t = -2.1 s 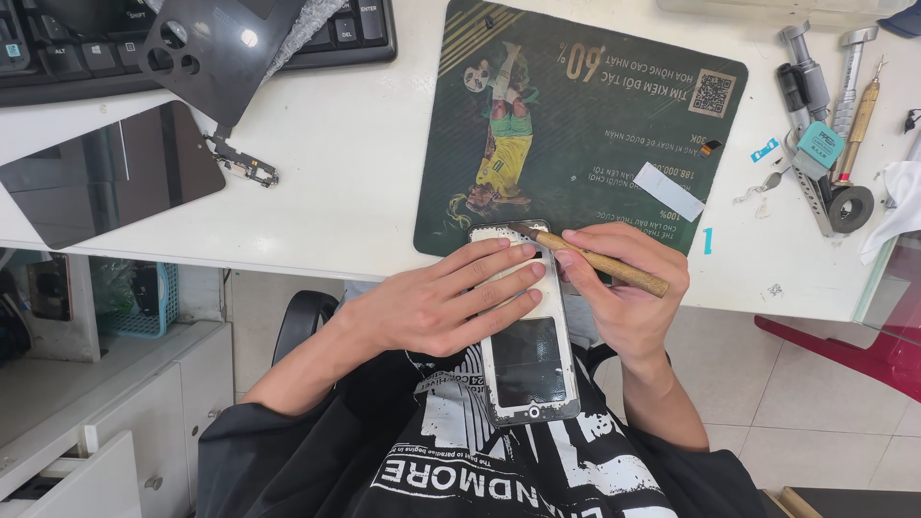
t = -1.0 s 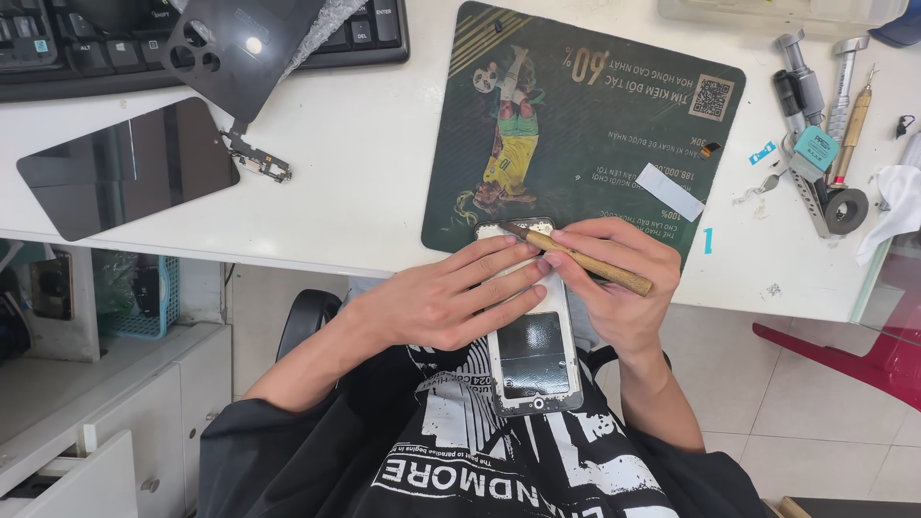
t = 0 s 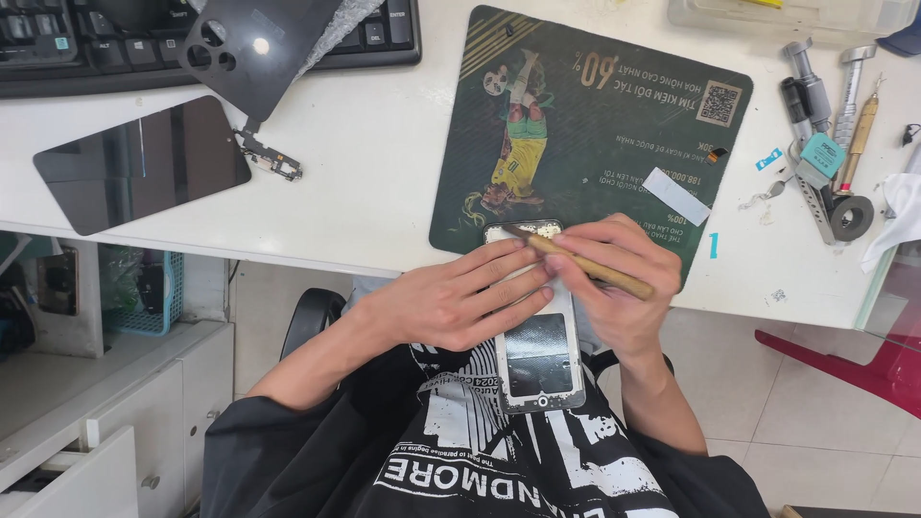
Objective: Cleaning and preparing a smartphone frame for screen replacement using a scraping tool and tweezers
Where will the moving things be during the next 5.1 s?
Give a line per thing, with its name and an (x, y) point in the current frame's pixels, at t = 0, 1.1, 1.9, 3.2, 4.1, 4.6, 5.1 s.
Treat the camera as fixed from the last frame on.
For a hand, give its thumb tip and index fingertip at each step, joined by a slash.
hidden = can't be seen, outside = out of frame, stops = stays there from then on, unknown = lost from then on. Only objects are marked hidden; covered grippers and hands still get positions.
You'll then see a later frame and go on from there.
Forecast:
wooden-handled scraping tool: (580, 262) (566, 264) (579, 266) (609, 277) (613, 284) (620, 269) (620, 271)
right hand: (553, 249)/(556, 243) (539, 246)/(538, 249) (550, 248)/(548, 250) (580, 255)/(576, 252) (590, 258)/(588, 259) (594, 247)/(591, 248) (590, 249)/(589, 248)

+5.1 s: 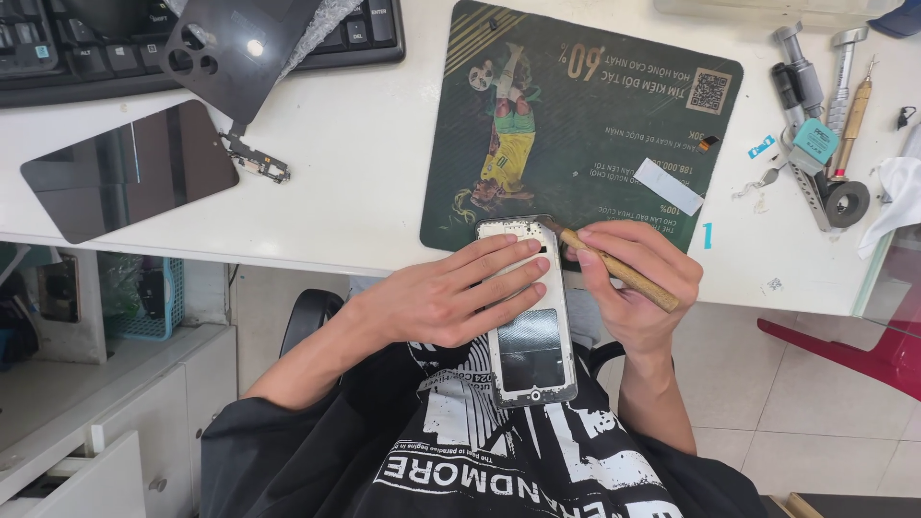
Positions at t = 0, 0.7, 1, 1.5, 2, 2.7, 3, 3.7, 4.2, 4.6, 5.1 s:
wooden-handled scraping tool: (612, 265) (613, 262) (658, 258) (600, 291) (592, 291) (595, 284) (602, 282) (605, 270) (612, 265) stops
right hand: (581, 244)/(580, 243) (582, 242)/(580, 241) (630, 242)/(624, 232) (579, 268)/(585, 262) (575, 265)/(576, 261) (575, 255)/(573, 254) (578, 254)/(578, 253) (579, 248)/(576, 247) (582, 245)/(580, 242) stops

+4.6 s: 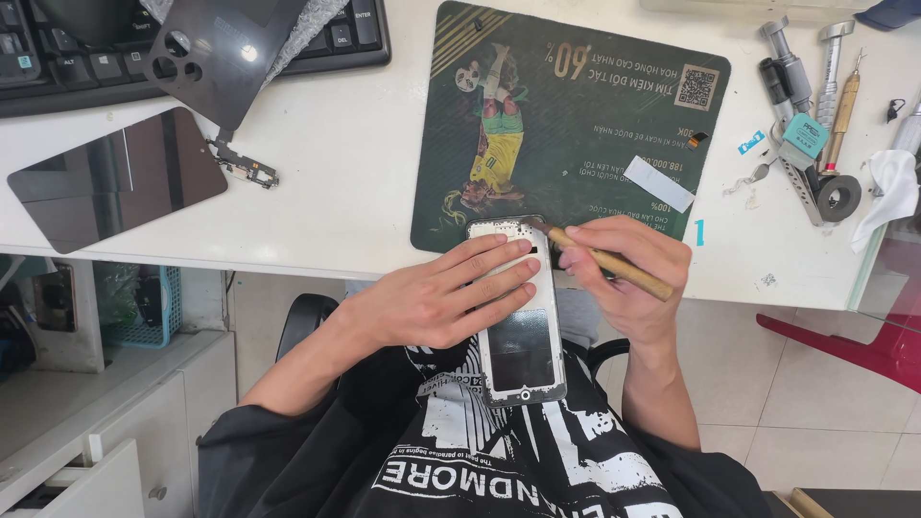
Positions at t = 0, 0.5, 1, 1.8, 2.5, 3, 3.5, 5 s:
smartphone frame: (517, 311) (515, 313) (516, 313) (516, 312) (515, 312) (516, 311) (516, 310) (532, 284)
wooden-handled scraping tool: (604, 260) (592, 270) (596, 268) (529, 265) (529, 264) (582, 282) (584, 295) (715, 201)
curved metal tweezers: (803, 191) (803, 191) (803, 191) (803, 191) (803, 191) (803, 191) (803, 191) (794, 210)
left hand: (501, 294)/(537, 291) (498, 293)/(537, 294) (494, 289)/(537, 292) (495, 291)/(535, 293) (496, 291)/(535, 293) (499, 291)/(535, 294) (502, 294)/(537, 292) (511, 266)/(549, 256)
right hand: (571, 241)/(568, 239) (574, 243)/(572, 241) (568, 239)/(566, 241) (513, 241)/(509, 235) (515, 242)/(513, 237) (577, 245)/(571, 246) (574, 259)/(576, 254) (771, 194)/(794, 183)

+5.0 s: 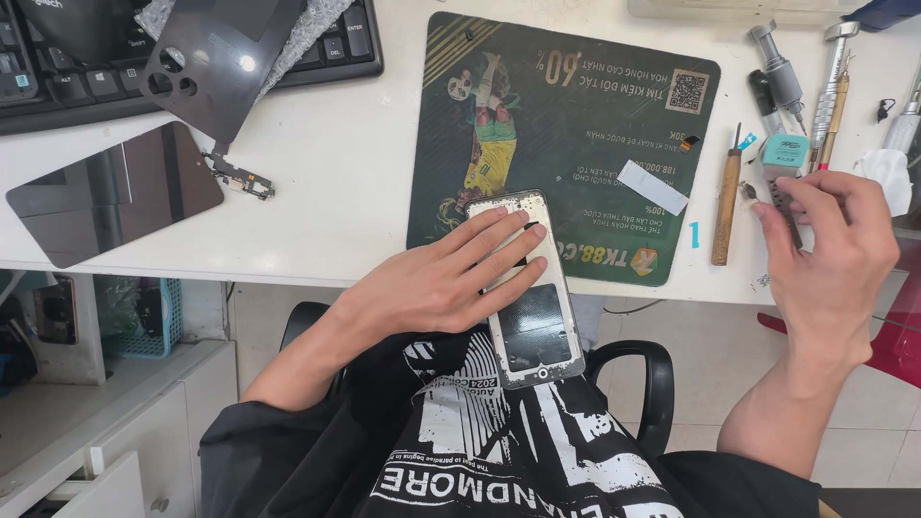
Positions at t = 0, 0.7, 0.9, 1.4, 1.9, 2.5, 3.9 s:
curved metal tweezers: (786, 210) (745, 273) (608, 232) (583, 223) (581, 212) (583, 215) (580, 201)
right hand: (763, 194)/(785, 184) (729, 252)/(734, 240) (601, 230)/(593, 223) (569, 205)/(566, 215) (570, 198)/(569, 212) (569, 199)/(568, 212) (561, 188)/(560, 203)

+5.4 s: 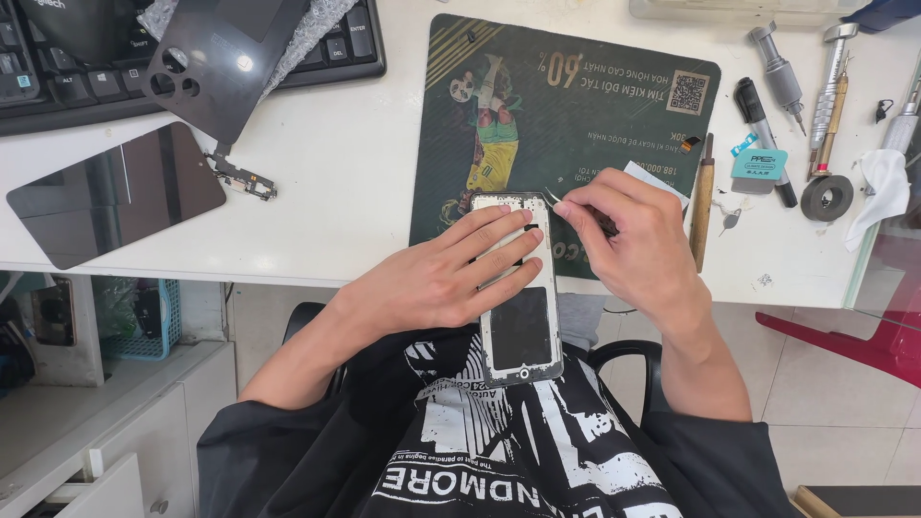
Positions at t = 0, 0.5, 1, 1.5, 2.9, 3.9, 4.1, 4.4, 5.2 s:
curved metal tweezers: (587, 214) (583, 201) (587, 199) (578, 193) (554, 200) (529, 201) (541, 194) stops
right hand: (567, 197)/(565, 213) (560, 186)/(561, 201) (571, 192)/(565, 198) (556, 185)/(560, 194) (529, 184)/(536, 195) (502, 183)/(503, 196) (516, 182)/(519, 195) (518, 184)/(519, 197) (510, 185)/(515, 194)

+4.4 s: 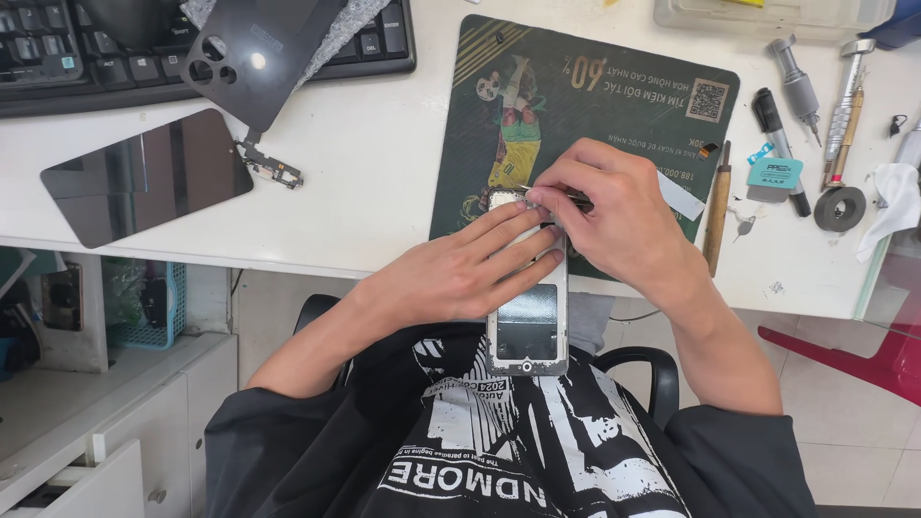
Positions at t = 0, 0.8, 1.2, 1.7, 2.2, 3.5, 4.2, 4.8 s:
curved metal tweezers: (563, 196) (558, 195) (547, 189) (543, 190) (604, 200) (600, 228) (598, 203) (571, 195)
right hand: (539, 182)/(540, 195) (531, 182)/(536, 191) (518, 178)/(525, 187) (514, 176)/(528, 182) (587, 196)/(583, 197) (589, 215)/(582, 222) (566, 201)/(576, 190) (579, 182)/(598, 203)

